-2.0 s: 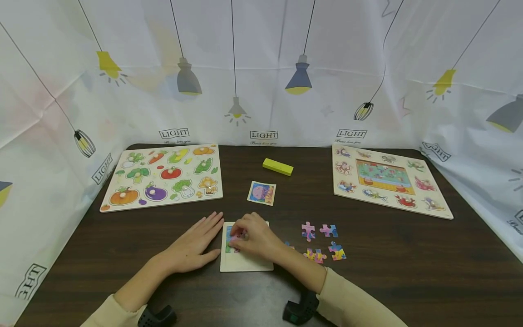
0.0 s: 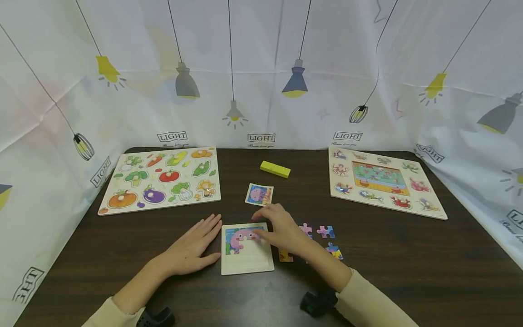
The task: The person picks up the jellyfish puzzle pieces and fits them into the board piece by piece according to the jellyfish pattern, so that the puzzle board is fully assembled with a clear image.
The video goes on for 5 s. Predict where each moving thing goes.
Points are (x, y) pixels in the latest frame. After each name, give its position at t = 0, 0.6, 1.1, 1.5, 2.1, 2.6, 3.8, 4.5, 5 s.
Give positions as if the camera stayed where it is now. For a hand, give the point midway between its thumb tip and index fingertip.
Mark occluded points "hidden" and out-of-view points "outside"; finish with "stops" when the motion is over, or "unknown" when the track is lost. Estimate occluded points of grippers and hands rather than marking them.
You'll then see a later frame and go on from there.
pink jigsaw piece: (306, 230) (306, 230) (306, 230) (306, 230) (305, 234) (305, 234) (301, 231) (290, 227) (279, 226)
right hand: (263, 224) (292, 216) (311, 222) (313, 228) (311, 231) (309, 233) (309, 223) (295, 220) (284, 219)

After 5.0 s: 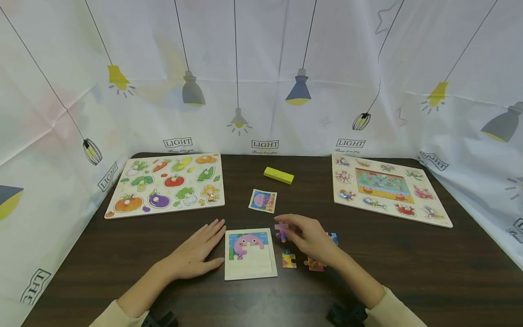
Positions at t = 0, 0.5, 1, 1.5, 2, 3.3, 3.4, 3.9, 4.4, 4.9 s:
pink jigsaw piece: (282, 231) (265, 234) (252, 244) (250, 247) stops
right hand: (287, 224) (273, 228) (261, 238) (258, 240) (256, 241) (255, 246) stops

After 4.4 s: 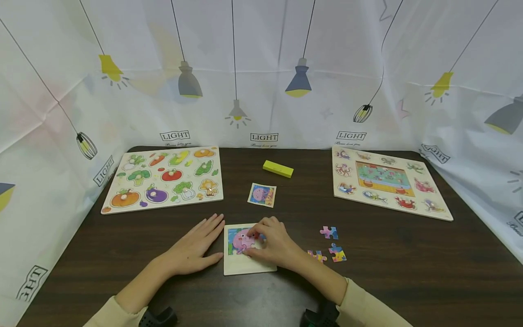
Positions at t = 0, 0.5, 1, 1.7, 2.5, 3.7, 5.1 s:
right hand: (255, 243) (256, 245) (254, 244) (249, 248) (257, 240) (319, 222) (332, 229)

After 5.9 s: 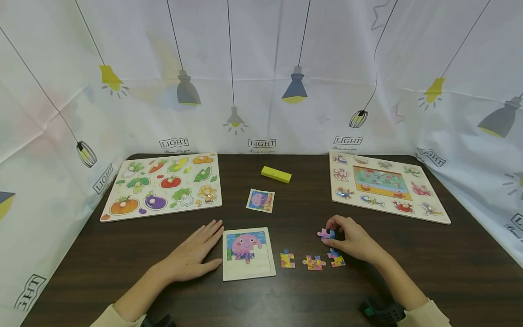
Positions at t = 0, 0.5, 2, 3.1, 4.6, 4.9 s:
pink and blue jigsaw piece: (327, 234) (325, 232) (270, 239) (259, 248) stops
right hand: (332, 233) (327, 230) (278, 233) (264, 244) (265, 248) (271, 250)

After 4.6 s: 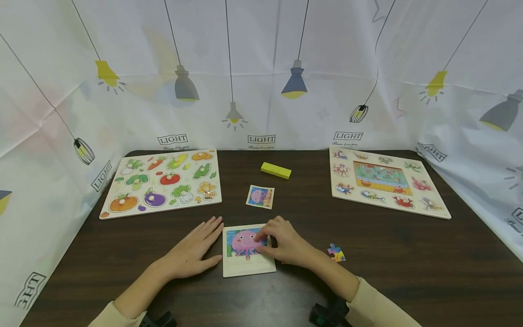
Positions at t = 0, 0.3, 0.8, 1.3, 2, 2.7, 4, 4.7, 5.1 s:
yellow-orange corner jigsaw piece: (287, 256) (287, 256) (287, 256) (288, 256) (287, 256) (284, 252) (247, 257) (234, 263) (234, 264)
right hand: (265, 245) (271, 247) (284, 247) (293, 251) (292, 252) (291, 246) (256, 246) (244, 254) (242, 254)

